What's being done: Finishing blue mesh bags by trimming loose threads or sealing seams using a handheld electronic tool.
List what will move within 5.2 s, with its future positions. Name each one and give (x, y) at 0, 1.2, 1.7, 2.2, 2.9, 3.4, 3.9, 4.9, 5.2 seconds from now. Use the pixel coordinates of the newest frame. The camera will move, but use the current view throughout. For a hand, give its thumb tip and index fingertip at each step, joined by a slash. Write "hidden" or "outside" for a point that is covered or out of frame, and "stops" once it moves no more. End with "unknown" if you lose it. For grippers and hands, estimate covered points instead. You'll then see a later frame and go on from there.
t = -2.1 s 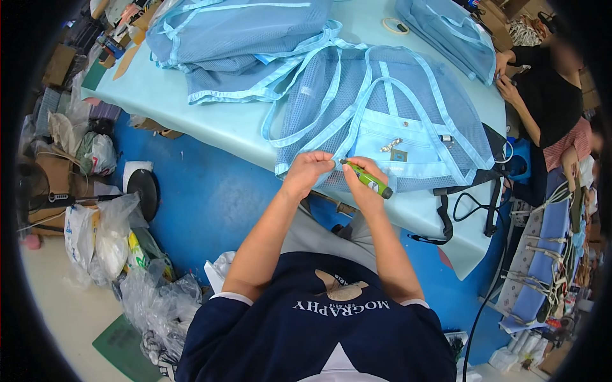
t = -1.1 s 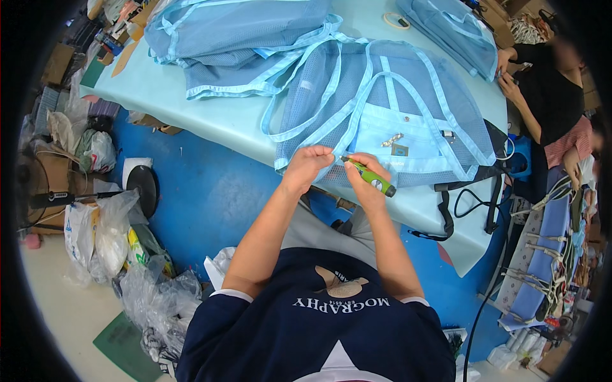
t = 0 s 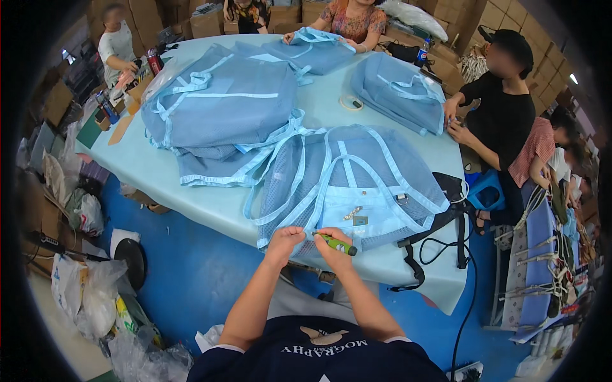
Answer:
green handheld thread burner: (338, 244) (348, 243) (348, 242) (346, 246) (344, 245) (347, 247) (351, 245) (336, 244) (334, 245)
left hand: (305, 233)/(307, 230) outside outside/(373, 372) outside outside (339, 299)/(341, 296) (312, 241)/(304, 226) (310, 236)/(315, 226) (310, 236)/(313, 226)
right hand: (318, 236)/(322, 231) (330, 231)/(331, 225) (329, 230)/(330, 226) (326, 235)/(328, 231) (327, 233)/(329, 228) (329, 235)/(330, 231) (336, 232)/(333, 229) (318, 234)/(323, 227) (316, 234)/(321, 228)

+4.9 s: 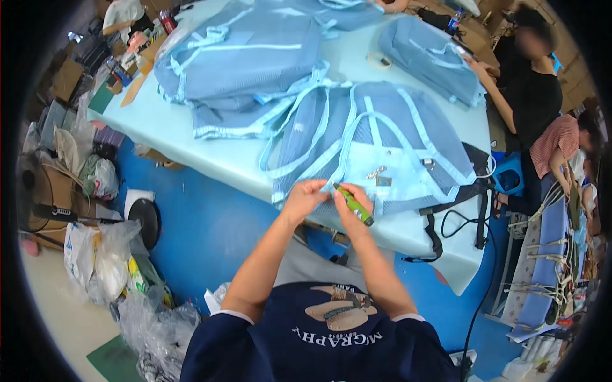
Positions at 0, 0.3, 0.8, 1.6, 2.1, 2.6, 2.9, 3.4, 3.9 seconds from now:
green handheld thread burner: (356, 205) (354, 207) (374, 198) (394, 228) (448, 202) (435, 161) (382, 205) (371, 198) (375, 188)
blue mesh tote bag with pocket: (375, 148) (373, 149) (373, 145) (376, 150) (391, 137) (403, 115) (403, 122) stops
left hand: (328, 195)/(335, 184) (328, 195)/(333, 185) (318, 196)/(322, 183) (312, 197)/(301, 175) (319, 181)/(312, 163) (335, 135)/(335, 122) (306, 101)/(301, 77) (288, 93)/(283, 77) (351, 102)/(358, 98)
right hand: (337, 193)/(343, 186) (335, 193)/(341, 187) (353, 185)/(355, 179) (378, 209)/(391, 198) (436, 184)/(452, 176) (418, 152)/(431, 141) (377, 204)/(375, 186) (386, 213)/(395, 191) (410, 196)/(419, 178)

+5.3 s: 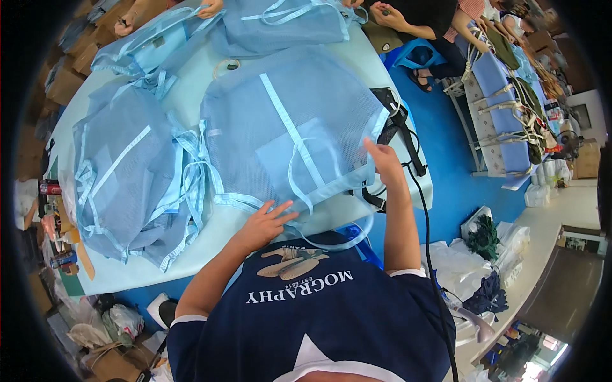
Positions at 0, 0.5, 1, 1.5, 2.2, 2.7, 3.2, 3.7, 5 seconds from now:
green handheld thread burner: (283, 201) (283, 201) (283, 201) (283, 201) (283, 201) (283, 201) (283, 201) (283, 201) (302, 219)
blue mesh tote bag with pocket: (292, 129) (295, 131) (295, 137) (290, 133) (295, 132) (290, 144) (292, 140) (286, 126) (285, 129)
left hand: (275, 229)/(274, 230) (302, 198)/(289, 176) (298, 258)/(307, 254) (267, 228)/(256, 208) (256, 220)/(255, 212) (253, 230)/(249, 219) (264, 224)/(264, 222) (238, 185)/(243, 186) (246, 220)/(244, 217)
right hand: (372, 137)/(363, 149) (374, 163)/(367, 157) (372, 175)/(365, 173) (369, 183)/(364, 178) (377, 182)/(373, 182) (367, 182)/(364, 182) (371, 189)/(375, 192) (336, 118)/(327, 116) (311, 214)/(313, 209)

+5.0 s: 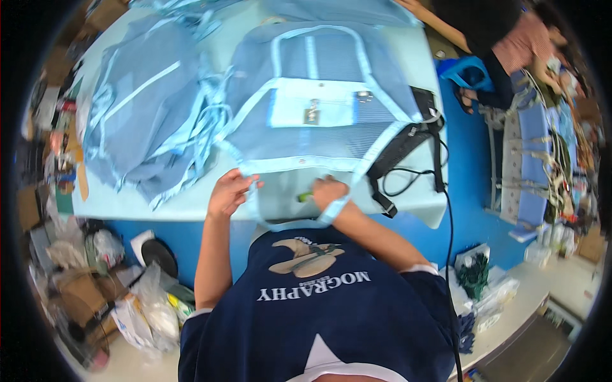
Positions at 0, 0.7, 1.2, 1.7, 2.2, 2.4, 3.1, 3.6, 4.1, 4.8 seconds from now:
green handheld thread burner: (308, 196) (326, 209) (282, 161) (283, 165) (284, 153) (284, 160) (283, 158) (281, 159) stops
blue mesh tote bag with pocket: (320, 100) (303, 95) (300, 96) (301, 103) (304, 91) (311, 96) (306, 96) (299, 99) stops
left hand: (251, 179)/(250, 176) (269, 172)/(274, 170) (266, 173)/(274, 172) (265, 177)/(273, 175) (264, 170)/(272, 168) (265, 177)/(272, 173) stops
right hand: (319, 194)/(322, 189) (321, 195)/(320, 184) (267, 162)/(272, 156) (266, 167)/(272, 162) (265, 162)/(271, 155) (268, 164)/(273, 159) (266, 162)/(272, 157) (264, 165)/(270, 158) stops

